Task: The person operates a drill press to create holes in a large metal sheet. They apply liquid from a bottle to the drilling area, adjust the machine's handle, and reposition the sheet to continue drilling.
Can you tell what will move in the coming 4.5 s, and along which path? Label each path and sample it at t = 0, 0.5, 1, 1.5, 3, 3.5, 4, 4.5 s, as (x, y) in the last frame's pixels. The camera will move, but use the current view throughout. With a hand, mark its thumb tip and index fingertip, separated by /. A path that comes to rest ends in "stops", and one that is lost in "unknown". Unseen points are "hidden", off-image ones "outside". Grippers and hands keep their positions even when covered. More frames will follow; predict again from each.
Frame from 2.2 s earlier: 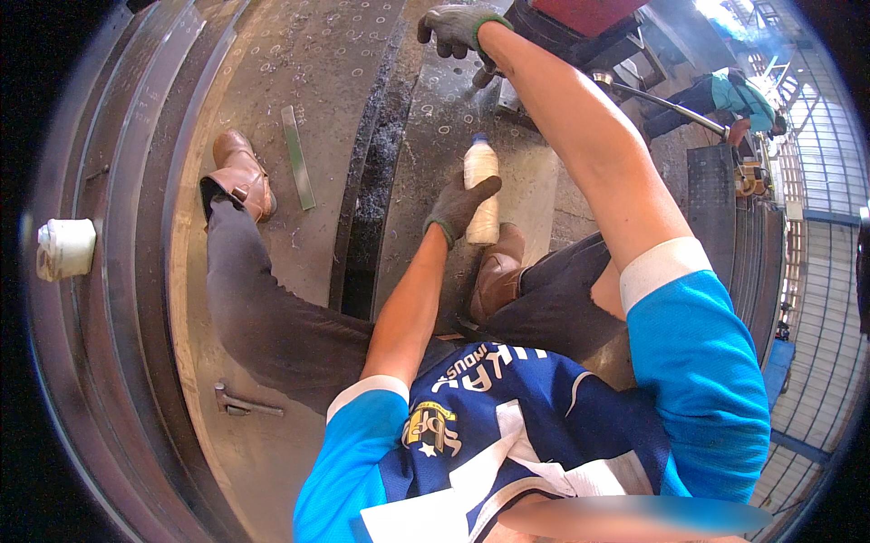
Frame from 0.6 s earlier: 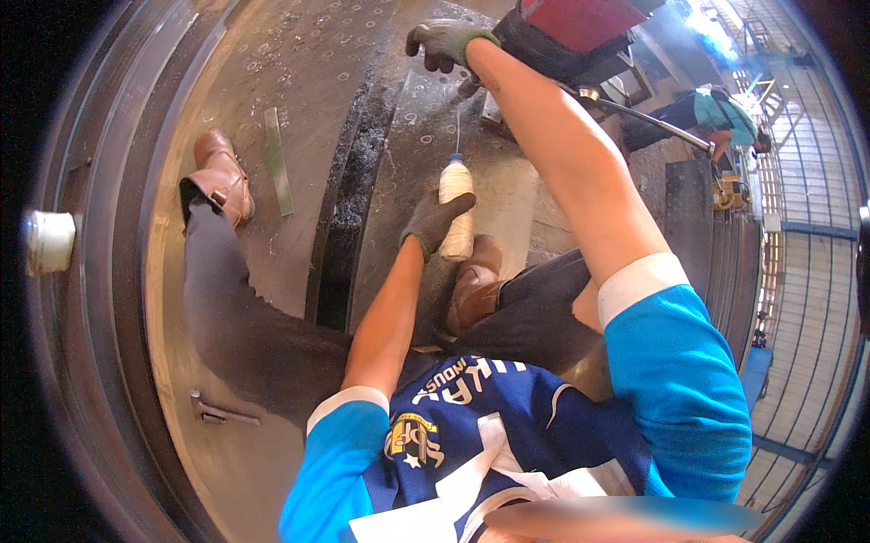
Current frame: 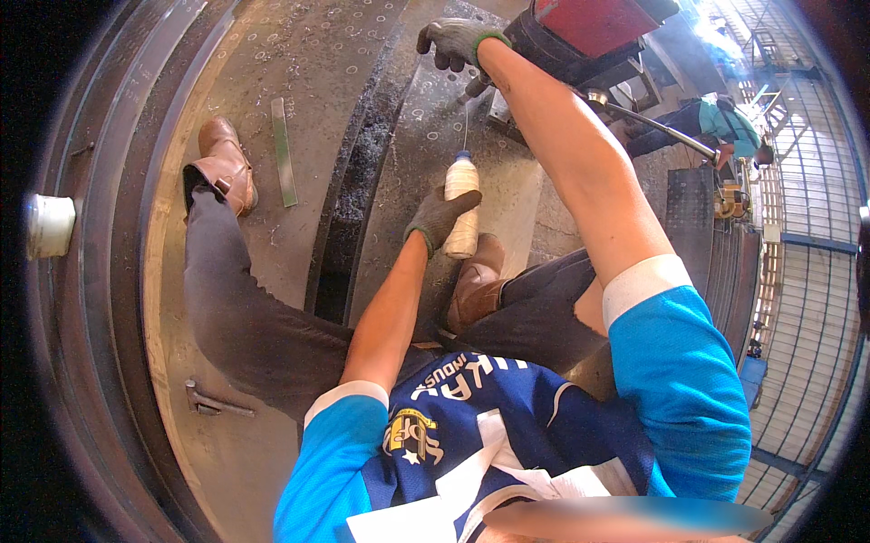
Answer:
right hand: (436, 55)/(424, 48) (430, 52)/(425, 50) (434, 53)/(427, 51) (437, 58)/(422, 50) (426, 56)/(425, 58) (425, 57)/(425, 59) (443, 72)/(421, 56) (430, 64)/(424, 61)

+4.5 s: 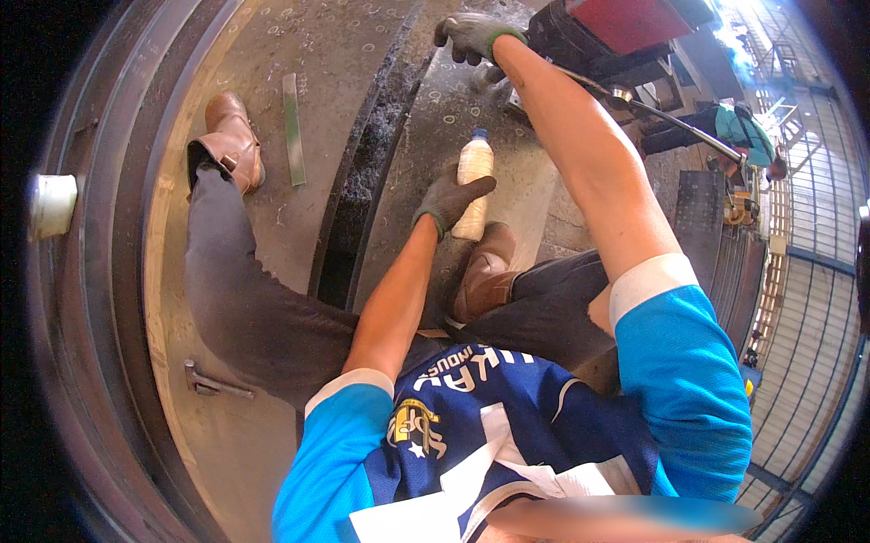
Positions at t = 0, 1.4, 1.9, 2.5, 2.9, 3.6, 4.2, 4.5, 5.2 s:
plastic squirt bottle with blue cap: (474, 186) (470, 191) (471, 191) (447, 187) (434, 186) (433, 186) (416, 212) hidden hidden
drill press feed handle: (621, 95) (622, 92) (622, 93) (592, 73) (591, 73) (592, 73) (590, 72) (585, 69) (583, 70)
left hand: (492, 185)/(469, 171) (489, 189)/(464, 174) (489, 188)/(465, 178) (470, 152)/(446, 131) (455, 156)/(441, 142) (453, 160)/(437, 143) (444, 166)/(427, 150) (439, 167)/(422, 152) (447, 167)/(431, 154)
right hand: (451, 47)/(445, 43) (445, 40)/(441, 45) (441, 45)/(438, 48) (401, 21)/(408, 24) (399, 24)/(406, 27) (400, 26)/(406, 29) (393, 24)/(400, 27) (389, 22)/(393, 25) (388, 27)/(397, 32)

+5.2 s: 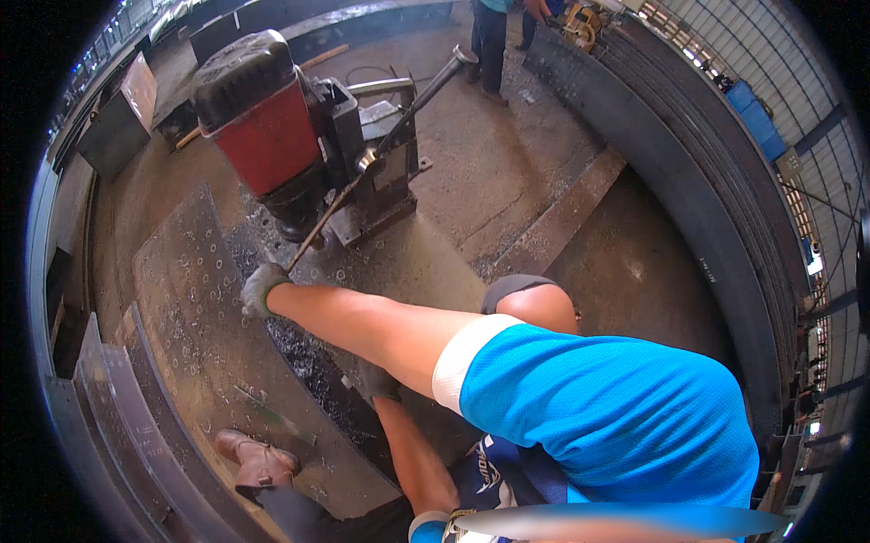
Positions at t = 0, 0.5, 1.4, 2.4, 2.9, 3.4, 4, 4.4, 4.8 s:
plastic squirt bottle with blue cap: hidden hidden hidden (404, 366) (407, 369) (408, 353) (412, 358) (416, 336) (420, 311)
left hand: (384, 338)/(369, 334) (388, 332)/(373, 327) (389, 332)/(375, 328) (382, 332)/(371, 330) (383, 331)/(371, 325) (385, 323)/(371, 317) (383, 322)/(376, 316) (409, 311)/(403, 307) (426, 321)/(406, 310)
right hand: (248, 313)/(256, 302) (250, 309)/(260, 301) (253, 308)/(264, 300) (256, 307)/(263, 298) (255, 305)/(262, 296) (259, 305)/(263, 297) (258, 306)/(263, 299) (262, 302)/(264, 297) (266, 294)/(268, 293)

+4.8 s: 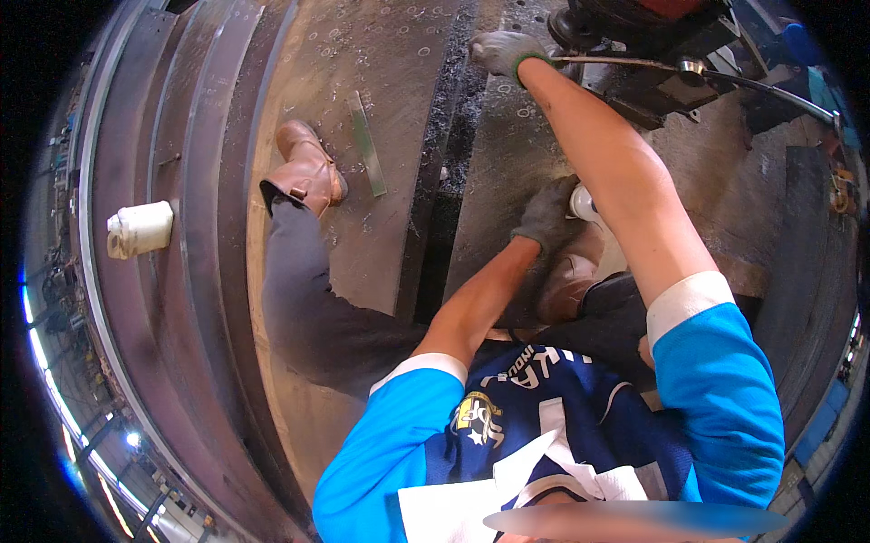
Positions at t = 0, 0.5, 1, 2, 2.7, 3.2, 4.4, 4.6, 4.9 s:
plastic squirt bottle with blue cap: (585, 202) hidden hidden hidden hidden hidden (560, 224) (559, 223) (567, 193)
flat green metal strip: (367, 144) (367, 144) (462, 126) (434, 169) (400, 164) (401, 178) stops
drill press feed handle: (691, 69) (685, 76) (686, 91) (637, 81) (686, 89) (689, 96) stops
left hand: (580, 214)/(575, 188) (380, 171)/(354, 162) (452, 150)/(443, 146) (406, 195)/(403, 186) (448, 188)/(414, 169) (592, 213)/(576, 191) (577, 183)/(571, 162) stops
right hand: (478, 50)/(477, 51) (476, 60)/(480, 60) (478, 74)/(483, 73) (483, 75)/(482, 72) (484, 76)/(490, 76) (486, 84)/(492, 85) (493, 91)/(497, 87) stops

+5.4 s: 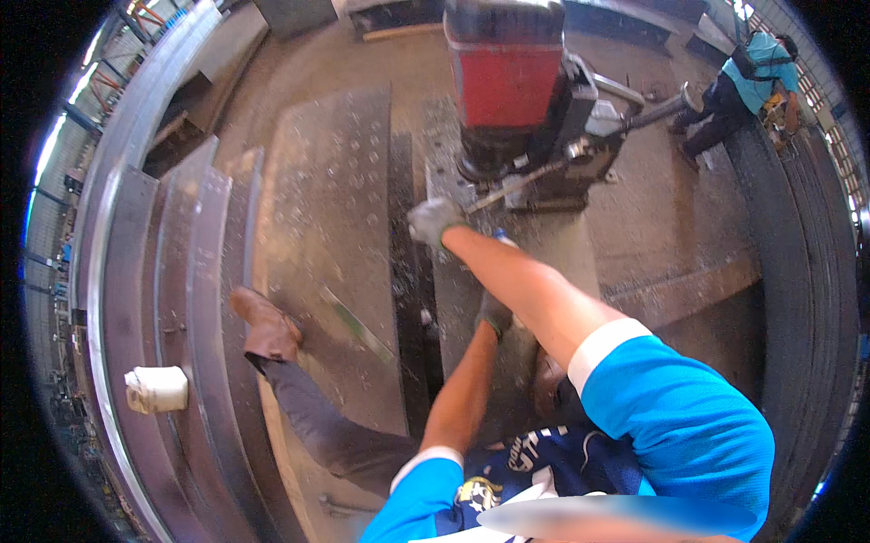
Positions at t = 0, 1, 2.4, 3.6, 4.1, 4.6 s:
plastic squirt bottle with blue cap: (503, 242) (509, 262) (531, 275) stops
drill press feed handle: (578, 151) (557, 159) (562, 150) (554, 159) (562, 146) (561, 148)
left hand: (522, 278)/(502, 259) (524, 261)/(499, 252) (454, 222)/(444, 216) stops
right hand: (410, 231)/(419, 224) (513, 288)/(496, 271) (526, 270)/(519, 270) stops

